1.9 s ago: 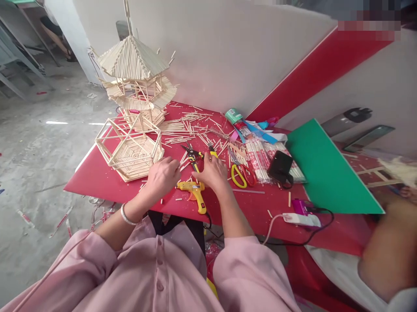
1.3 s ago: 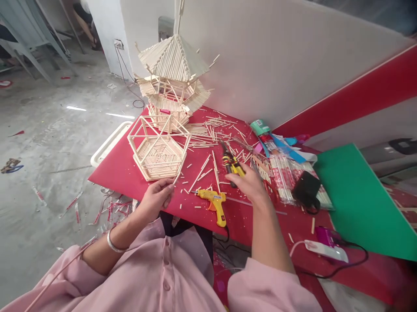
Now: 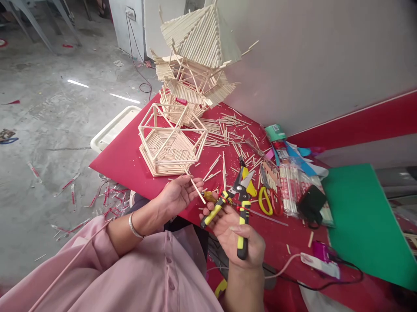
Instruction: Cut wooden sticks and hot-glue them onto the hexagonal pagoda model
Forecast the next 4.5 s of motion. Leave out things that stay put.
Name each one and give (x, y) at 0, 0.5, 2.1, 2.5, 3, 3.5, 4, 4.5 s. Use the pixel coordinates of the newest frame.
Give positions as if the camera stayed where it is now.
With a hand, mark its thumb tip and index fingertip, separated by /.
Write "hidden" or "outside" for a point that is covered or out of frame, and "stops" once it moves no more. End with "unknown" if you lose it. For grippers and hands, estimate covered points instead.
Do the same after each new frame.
yellow and black snips: (236, 198) (232, 194) (175, 201) stops
long wooden stick: (196, 188) (199, 187) (166, 199) (182, 179) (184, 175) (187, 172) (191, 169) (187, 169)
left hand: (191, 178)/(193, 176) (193, 175)/(191, 174) (164, 181)/(161, 185) (159, 171)/(163, 173) (160, 171)/(168, 171) (163, 171)/(168, 173) (165, 173)/(169, 174) (165, 173)/(168, 176)
right hand: (232, 223)/(215, 192) (232, 220)/(215, 192) (165, 204)/(162, 194) (176, 178)/(173, 174) (175, 172)/(173, 169) (171, 171)/(174, 167) (169, 170)/(182, 167) (168, 169)/(178, 167)

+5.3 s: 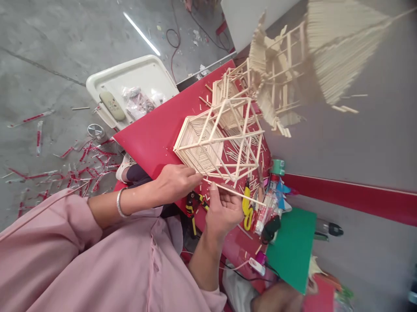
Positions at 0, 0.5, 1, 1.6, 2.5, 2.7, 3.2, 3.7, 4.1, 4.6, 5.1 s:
yellow and black snips: (192, 205) (192, 205) (196, 205) (226, 233) (202, 228) (202, 229) (202, 235) (205, 241) (206, 235) (218, 231) (244, 188)
long wooden stick: (235, 192) (238, 210) (239, 197) (239, 191) (245, 224) (246, 229) (247, 232) (246, 234) (260, 219) hidden hidden
short wooden stick piece: hidden hidden hidden hidden hidden hidden hidden hidden (221, 231) (208, 203) (211, 183)
left hand: (198, 179)/(197, 181) (214, 206)/(213, 210) (227, 211)/(211, 205) (229, 208)/(214, 203) (216, 218)/(211, 227) (215, 218)/(210, 229) (219, 224)/(210, 232) (223, 230)/(210, 236) (227, 237)/(211, 240) (211, 206)/(201, 209) (212, 184)/(208, 187)
right hand: (214, 182)/(218, 184) (221, 215)/(221, 204) (193, 218)/(210, 200) (207, 263)/(212, 233) (194, 249)/(214, 223) (194, 249)/(213, 222) (190, 252)/(206, 228) (192, 258)/(207, 229) (191, 251)/(196, 233) (209, 247)/(223, 224) (241, 192)/(251, 184)

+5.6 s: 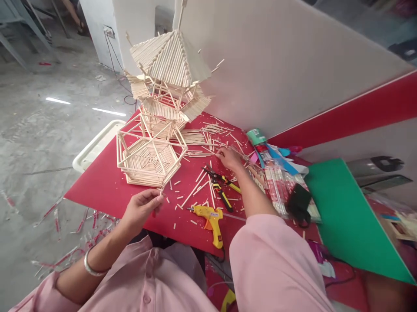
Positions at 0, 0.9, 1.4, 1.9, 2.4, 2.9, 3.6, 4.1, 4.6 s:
yellow and black snips: (218, 182) (218, 182) (218, 182) (218, 182) (218, 182) (220, 180) (199, 241) (183, 248) (176, 250)
thin wooden stick: (205, 154) (167, 228) (164, 243) (156, 224) (157, 218) stops
short wooden stick piece: (162, 192) (165, 214) (172, 224) (158, 220) (159, 214) stops
left hand: (166, 196)/(163, 199) (168, 218)/(167, 218) (176, 230)/(172, 229) (152, 231)/(156, 225) (150, 228)/(157, 221) (150, 228)/(156, 221) (151, 226)/(153, 221) (150, 228)/(154, 225) (150, 228)/(154, 225)
right hand: (218, 153)/(217, 155) (169, 242)/(163, 240) (177, 227)/(174, 221) (160, 213)/(161, 217) (197, 199)/(200, 186) (223, 196)/(231, 177) (207, 287)/(185, 256) (188, 289)/(178, 266) (177, 285)/(171, 271)

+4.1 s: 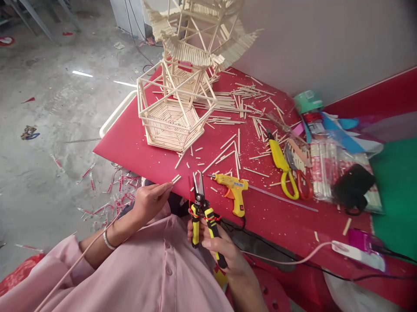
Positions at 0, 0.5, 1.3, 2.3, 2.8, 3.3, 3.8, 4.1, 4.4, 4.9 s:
yellow and black snips: (201, 209) (193, 211) (191, 214) (189, 216) (187, 214) (188, 212) (189, 209) (191, 215) (200, 210) (192, 212)
left hand: (168, 188)/(172, 186) (169, 188)/(172, 186) (169, 188)/(173, 186) (172, 192)/(176, 190) (171, 194)/(175, 191) (174, 191)/(173, 201) (175, 183)/(173, 196) (175, 185)/(175, 193) (173, 174)/(172, 180) (168, 164)/(168, 166)
right hand: (204, 243)/(195, 224) (194, 238)/(187, 227) (192, 240)/(187, 229) (193, 247)/(185, 231) (191, 244)/(179, 222) (192, 241)/(183, 200) (193, 239)/(184, 201) (193, 250)/(183, 229) (201, 236)/(198, 211) (195, 235)/(192, 232)

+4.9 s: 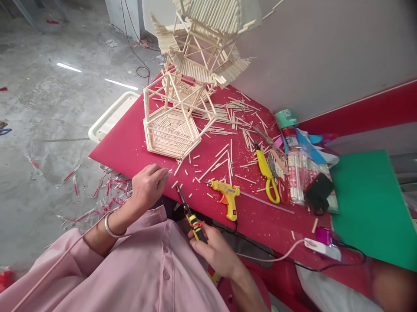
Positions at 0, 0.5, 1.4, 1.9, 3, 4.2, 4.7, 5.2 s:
yellow and black snips: (191, 218) (214, 196) (245, 165) stops
yellow hot glue gun: (228, 193) (228, 193) (228, 193) (228, 193) (238, 190) (229, 153) (206, 163) (215, 174)
hexagonal wooden stick frame: (177, 124) (177, 124) (177, 124) (177, 124) (177, 124) (177, 124) (183, 122) (198, 126)
short wooden stick piece: hidden hidden hidden (178, 177) (150, 154) (185, 164) (171, 159) (177, 158)
left hand: (169, 172)/(169, 173) (179, 171)/(182, 171) (176, 182)/(172, 187) (181, 179)/(181, 176) (151, 155)/(151, 153) (181, 163)/(187, 163) (171, 155)/(172, 158) (176, 157)/(175, 159)

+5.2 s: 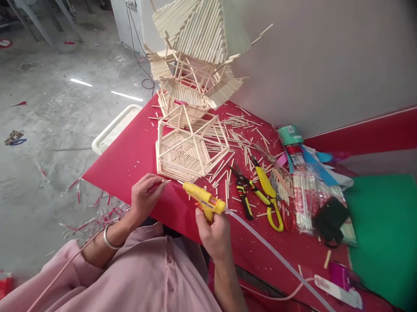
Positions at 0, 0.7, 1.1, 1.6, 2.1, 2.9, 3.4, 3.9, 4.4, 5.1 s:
yellow hot glue gun: (206, 200) (190, 191) (186, 188) (186, 189) (187, 189) (191, 191) (190, 191) stops
short wooden stick piece: (167, 182) (159, 176) stops
left hand: (165, 182)/(165, 183) (157, 179)/(160, 178) stops
right hand: (198, 208)/(198, 214) (187, 191)/(189, 191) (186, 189)/(186, 187) (187, 189)/(186, 188) (188, 191)/(187, 187) (192, 193)/(190, 191) (181, 189)/(189, 193) (187, 191)/(187, 191) stops

